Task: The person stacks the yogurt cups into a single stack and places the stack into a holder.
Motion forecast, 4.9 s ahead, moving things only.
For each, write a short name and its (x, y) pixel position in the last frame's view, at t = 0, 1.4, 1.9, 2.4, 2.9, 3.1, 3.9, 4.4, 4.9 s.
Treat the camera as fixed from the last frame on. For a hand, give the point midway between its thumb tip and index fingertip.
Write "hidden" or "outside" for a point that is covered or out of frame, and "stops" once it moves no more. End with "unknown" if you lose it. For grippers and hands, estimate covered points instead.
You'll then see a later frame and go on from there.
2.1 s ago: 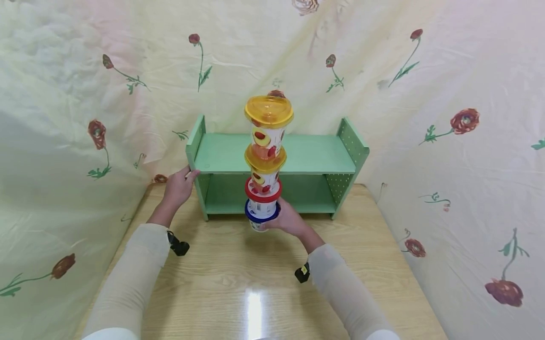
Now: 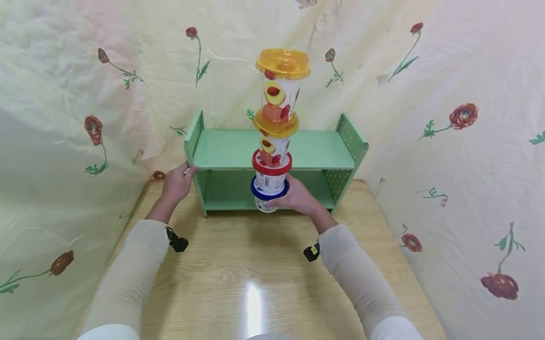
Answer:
stack of four yogurt cups: (276, 135) (284, 109) (285, 104) (285, 100) (285, 98) (287, 96) (289, 92) (292, 89) (293, 86)
right hand: (278, 187) (282, 166) (281, 163) (281, 159) (282, 157) (283, 156) (286, 151) (288, 146) (288, 143)

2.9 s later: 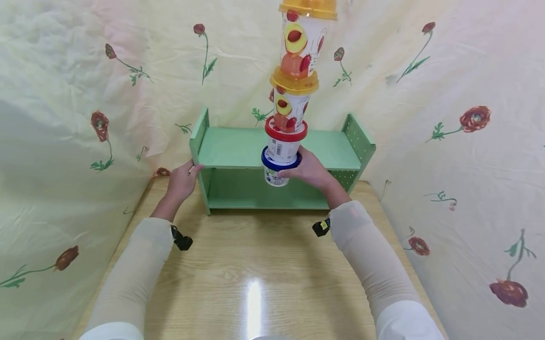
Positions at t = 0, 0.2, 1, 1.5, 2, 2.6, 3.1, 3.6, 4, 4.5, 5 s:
stack of four yogurt cups: (293, 97) (295, 95) (297, 91) (300, 88) (300, 85) (299, 82) stops
right hand: (288, 157) (289, 156) (292, 150) (294, 146) (294, 142) (293, 138) (292, 135) (293, 132) (293, 131) (293, 131) (305, 134)

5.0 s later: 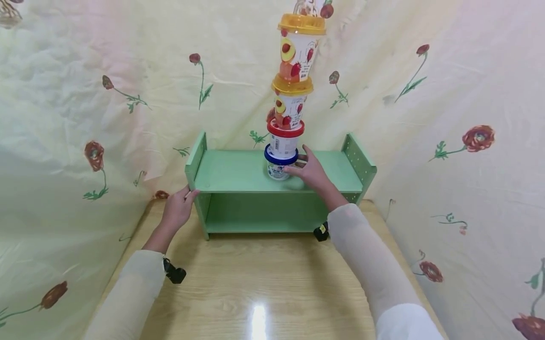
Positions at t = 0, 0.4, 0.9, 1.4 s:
right hand: (302, 154) (311, 164) (322, 168) (330, 175)

